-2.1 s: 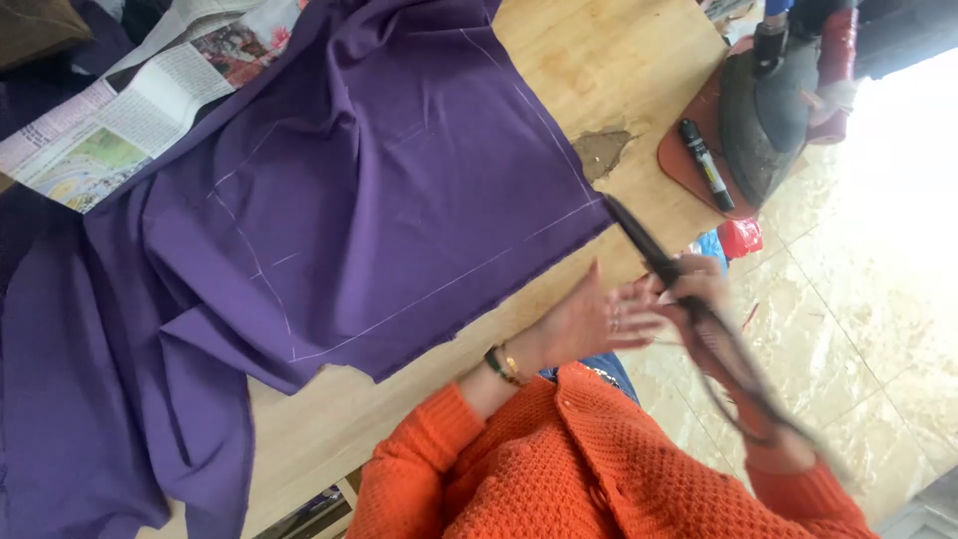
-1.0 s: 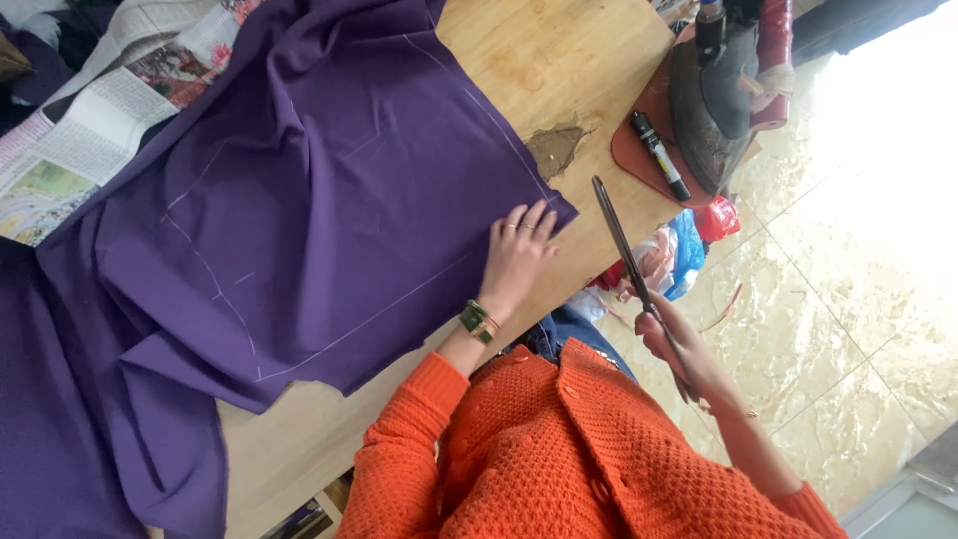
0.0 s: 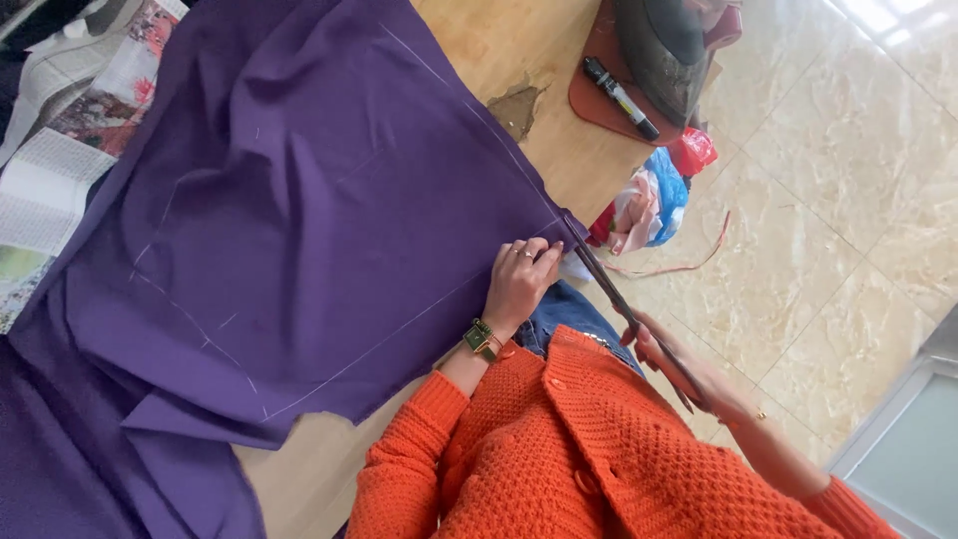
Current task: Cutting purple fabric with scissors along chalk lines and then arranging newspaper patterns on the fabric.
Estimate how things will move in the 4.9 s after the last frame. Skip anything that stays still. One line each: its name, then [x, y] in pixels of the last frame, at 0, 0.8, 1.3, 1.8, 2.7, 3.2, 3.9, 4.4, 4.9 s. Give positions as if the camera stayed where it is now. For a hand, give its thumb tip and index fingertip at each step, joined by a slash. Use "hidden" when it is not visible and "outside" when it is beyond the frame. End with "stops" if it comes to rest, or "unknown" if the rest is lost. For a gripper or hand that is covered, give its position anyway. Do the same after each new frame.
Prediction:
large black tailor's scissors: [621, 307] [612, 287] [590, 252] [589, 248] [575, 149] [596, 189] [620, 318] [614, 326] [578, 290]
chalk-marked purple fabric: [311, 232] [303, 230] [304, 232] [304, 232] [298, 237] [292, 239] [313, 240] stops
small purple fabric scrap: hidden hidden hidden hidden [546, 163] [569, 122] stops
left hand: [556, 255]/[559, 246] [555, 251]/[557, 247] [555, 253]/[558, 248] [555, 252]/[558, 248] [479, 228]/[452, 191] [501, 325]/[465, 271] [542, 280]/[551, 255] [539, 277]/[544, 265] [539, 278]/[545, 271]
right hand: [639, 330]/[616, 311] [615, 303]/[601, 292] [601, 272]/[589, 281] [586, 259]/[577, 264] [562, 174]/[564, 173] [587, 220]/[583, 210] [634, 341]/[607, 334] [625, 349]/[603, 348] [586, 306]/[568, 306]

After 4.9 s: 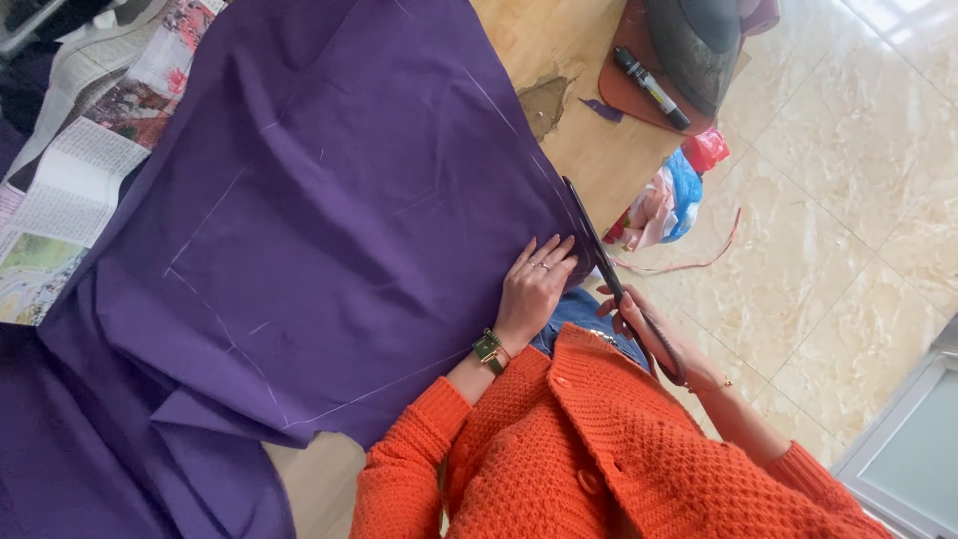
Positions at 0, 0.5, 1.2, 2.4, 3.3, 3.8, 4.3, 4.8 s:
large black tailor's scissors: [611, 279] [605, 268] [604, 249] [581, 212] [588, 211] [588, 215] [623, 289] [628, 299]
chalk-marked purple fabric: [344, 232] [342, 231] [343, 232] [344, 232] [342, 232] [343, 233] [348, 253] [353, 253]
left hand: [572, 266]/[578, 259] [570, 267]/[577, 259] [571, 267]/[578, 259] [569, 266]/[578, 260] [568, 268]/[577, 261] [557, 265]/[567, 259] [575, 310]/[579, 305] [562, 257]/[556, 255]
right hand: [620, 293]/[599, 295] [611, 275]/[602, 308] [610, 259]/[604, 281] [583, 216]/[592, 247] [586, 223]/[599, 239] [591, 225]/[599, 253] [631, 297]/[617, 328] [636, 309]/[618, 328]

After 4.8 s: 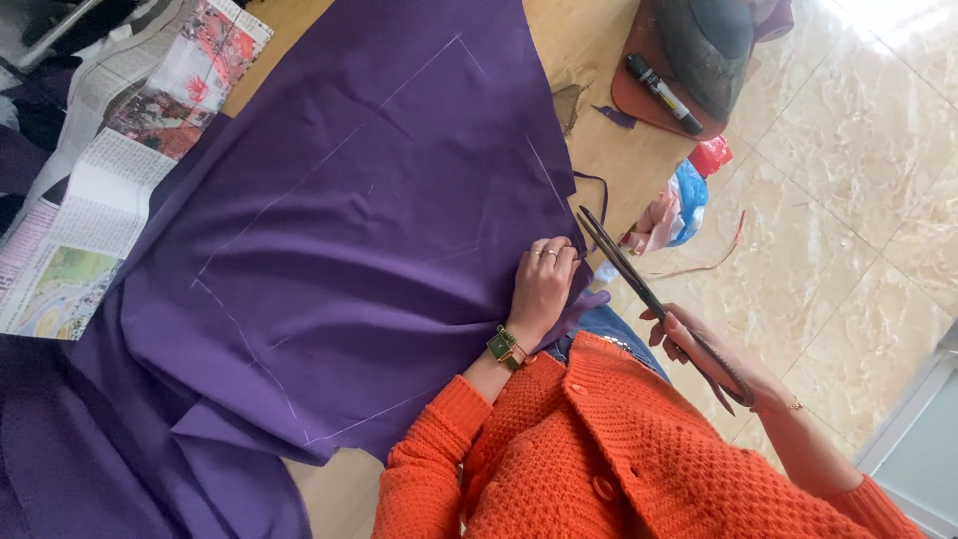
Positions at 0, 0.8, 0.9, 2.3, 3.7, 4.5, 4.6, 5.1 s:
large black tailor's scissors: [650, 299] [590, 249] [590, 250] [594, 244] [572, 195] [555, 154] [549, 147] [540, 132]
right hand: [659, 309]/[639, 329] [599, 250]/[587, 291] [598, 252]/[586, 294] [589, 257]/[596, 275] [577, 203]/[579, 229] [562, 157]/[566, 190] [555, 148]/[561, 183] [542, 131]/[552, 168]

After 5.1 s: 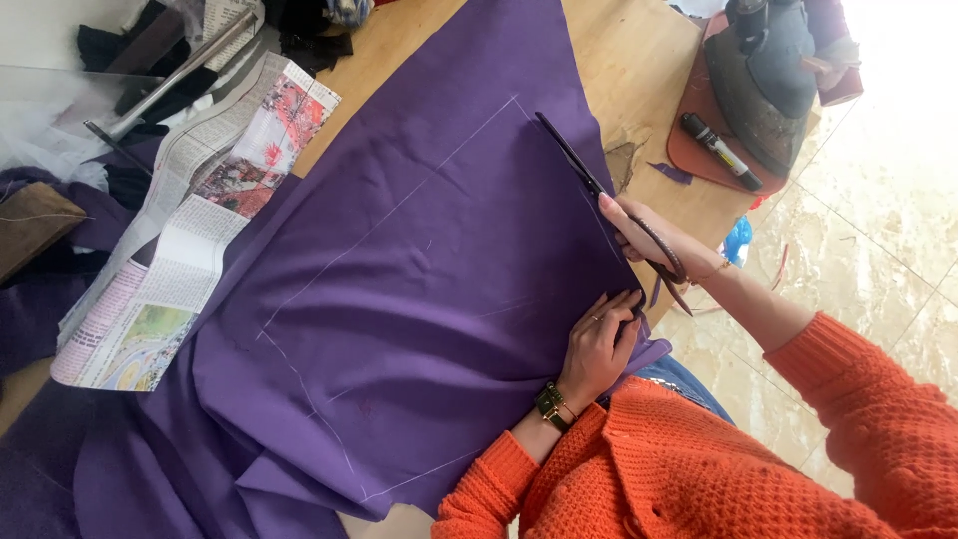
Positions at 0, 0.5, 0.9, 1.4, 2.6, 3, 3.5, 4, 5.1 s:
large black tailor's scissors: [599, 193] [581, 168] [576, 161] [576, 159] [688, 254] [623, 272] [518, 219] [508, 208] [642, 309]
chalk-marked purple fabric: [427, 310] [427, 310] [425, 307] [425, 310] [410, 310] [354, 309] [358, 349] [402, 316] [438, 319]
left hand: [639, 318]/[634, 320] [638, 321]/[633, 321] [639, 321]/[633, 321] [639, 320]/[633, 320] [453, 285]/[409, 260] [395, 243]/[356, 228] [416, 414]/[369, 418] [497, 367]/[451, 372] [574, 346]/[570, 340]
right hand: [601, 193]/[609, 227] [585, 163]/[594, 198] [578, 157]/[590, 190] [573, 158]/[589, 186] [702, 264]/[675, 280] [639, 291]/[611, 296] [528, 232]/[514, 213] [522, 223]/[544, 208] [671, 315]/[639, 316]

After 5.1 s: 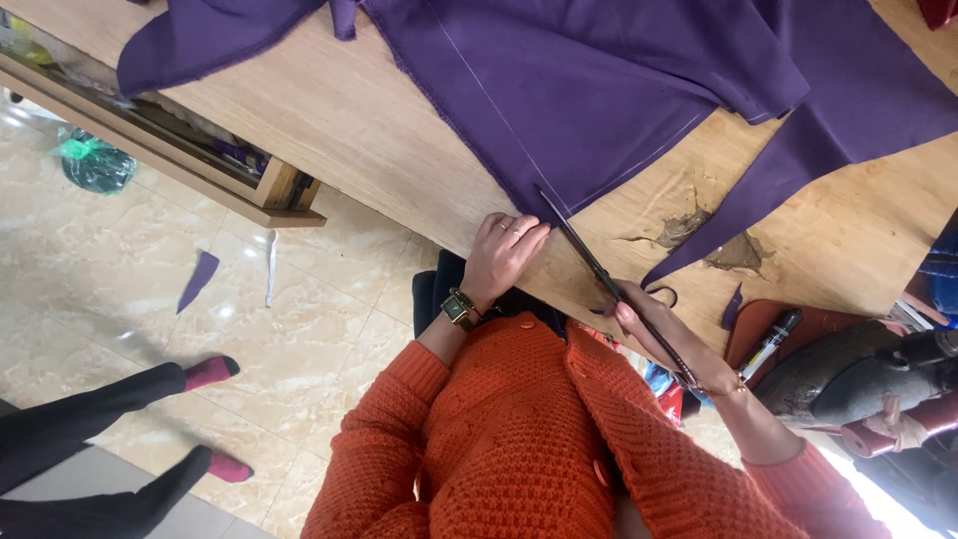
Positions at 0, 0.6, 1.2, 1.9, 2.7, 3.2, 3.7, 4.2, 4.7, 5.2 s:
large black tailor's scissors: [608, 281] [599, 271] [561, 225] [538, 187] [518, 164] [588, 158] [689, 243] [657, 231] [599, 207] [583, 285]
chalk-marked purple fabric: [561, 67] [563, 56] [557, 45] [553, 31] [547, 17] [547, 20] [589, 94] [587, 108] [582, 104] [571, 105]
left hand: [545, 232]/[550, 226] [545, 233]/[549, 229] [546, 237]/[548, 232] [544, 238]/[544, 233] [541, 239]/[542, 235] [525, 218]/[528, 205] [581, 281]/[572, 272] [436, 101]/[432, 76] [359, 61]/[319, 26] [528, 268]/[497, 233]
right hand: [616, 304]/[593, 285] [611, 282]/[602, 307] [570, 240]/[571, 268] [541, 193]/[542, 229] [522, 162]/[532, 200] [562, 185]/[601, 166] [666, 263]/[694, 258] [635, 263]/[669, 248] [581, 228]/[605, 229] [593, 292]/[576, 324]

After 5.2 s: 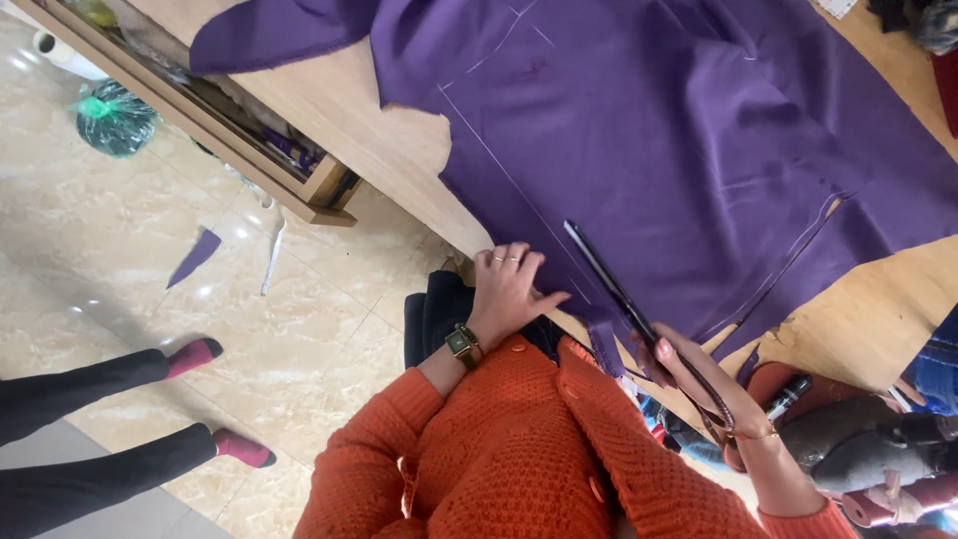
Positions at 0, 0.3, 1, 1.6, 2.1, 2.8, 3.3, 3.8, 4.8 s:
large black tailor's scissors: [641, 325] [655, 340] [628, 328] [589, 287] [565, 256] [535, 220] [517, 204] [506, 195] [497, 189]
chalk-marked purple fabric: [636, 150] [648, 150] [637, 151] [633, 150] [629, 147] [624, 148] [619, 144] [615, 144] [610, 144]
left hand: [566, 297]/[541, 259] [552, 270]/[542, 261] [547, 270]/[542, 264] [547, 273]/[542, 267] [545, 277]/[541, 268] [545, 279]/[538, 268] [540, 280]/[534, 269] [536, 283]/[531, 271] [403, 136]/[413, 96]
right hand: [653, 334]/[626, 362] [657, 337]/[632, 368] [674, 387]/[639, 340] [596, 292]/[589, 324] [571, 264]/[578, 294] [541, 225]/[549, 256] [521, 202]/[539, 241] [508, 191]/[523, 230] [505, 180]/[505, 224]

